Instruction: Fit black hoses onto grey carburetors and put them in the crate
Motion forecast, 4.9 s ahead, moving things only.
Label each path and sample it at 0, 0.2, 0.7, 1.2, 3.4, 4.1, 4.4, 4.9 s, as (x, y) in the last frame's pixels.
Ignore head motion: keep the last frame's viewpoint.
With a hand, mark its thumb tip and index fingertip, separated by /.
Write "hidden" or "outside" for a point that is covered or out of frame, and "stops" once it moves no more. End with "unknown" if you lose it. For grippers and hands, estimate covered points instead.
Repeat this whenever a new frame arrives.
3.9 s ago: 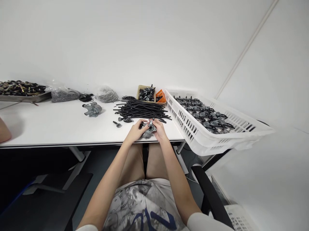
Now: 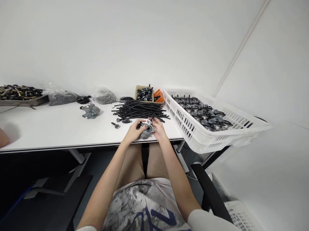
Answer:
grey carburetor: (147, 130) (146, 130) (130, 120) (123, 120) hidden (132, 122) stops
left hand: (146, 126)/(146, 122) (146, 125)/(146, 122) (119, 114)/(129, 115) (111, 115)/(123, 114) unknown
right hand: (151, 119)/(151, 119) (151, 120)/(151, 119) (151, 119)/(150, 118) (149, 117)/(146, 115) (143, 121)/(144, 122) (140, 125)/(141, 125) (138, 126)/(142, 128) (137, 125)/(142, 127)

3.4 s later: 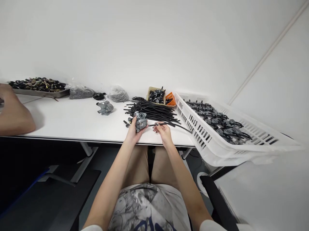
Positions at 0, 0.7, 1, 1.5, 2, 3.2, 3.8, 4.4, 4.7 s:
grey carburetor: hidden (144, 122) (145, 122) (143, 122) (146, 123) (148, 127) (147, 127) (145, 123) (147, 123)
black rubber hose: (171, 124) (170, 123) (174, 128) (170, 128) (172, 129) (145, 120) (145, 120) (150, 129) (153, 128)
right hand: (156, 123)/(156, 124) (152, 126)/(153, 127) (151, 127)/(154, 130) (150, 126)/(154, 129) (151, 125)/(154, 126) (152, 133)/(154, 115) (152, 131)/(154, 116) (150, 130)/(150, 128) (154, 127)/(154, 127)

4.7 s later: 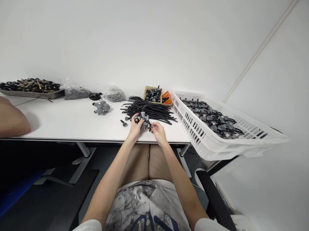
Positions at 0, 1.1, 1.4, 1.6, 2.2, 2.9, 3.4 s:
grey carburetor: (143, 122) (146, 123) (147, 122) (151, 126) (273, 111) (241, 128) (245, 128)
black rubber hose: (149, 126) (148, 122) (150, 122) (154, 126) (269, 109) hidden hidden
left hand: (144, 118)/(139, 114) (148, 120)/(144, 115) (147, 119)/(144, 114) (141, 116)/(145, 113) (145, 118)/(149, 119) (149, 121)/(150, 122) (150, 122)/(150, 122)
right hand: (150, 125)/(151, 125) (148, 125)/(150, 118) (145, 128)/(151, 117) (149, 132)/(157, 119) (266, 116)/(286, 105) (244, 131)/(240, 122) (245, 127)/(247, 121)

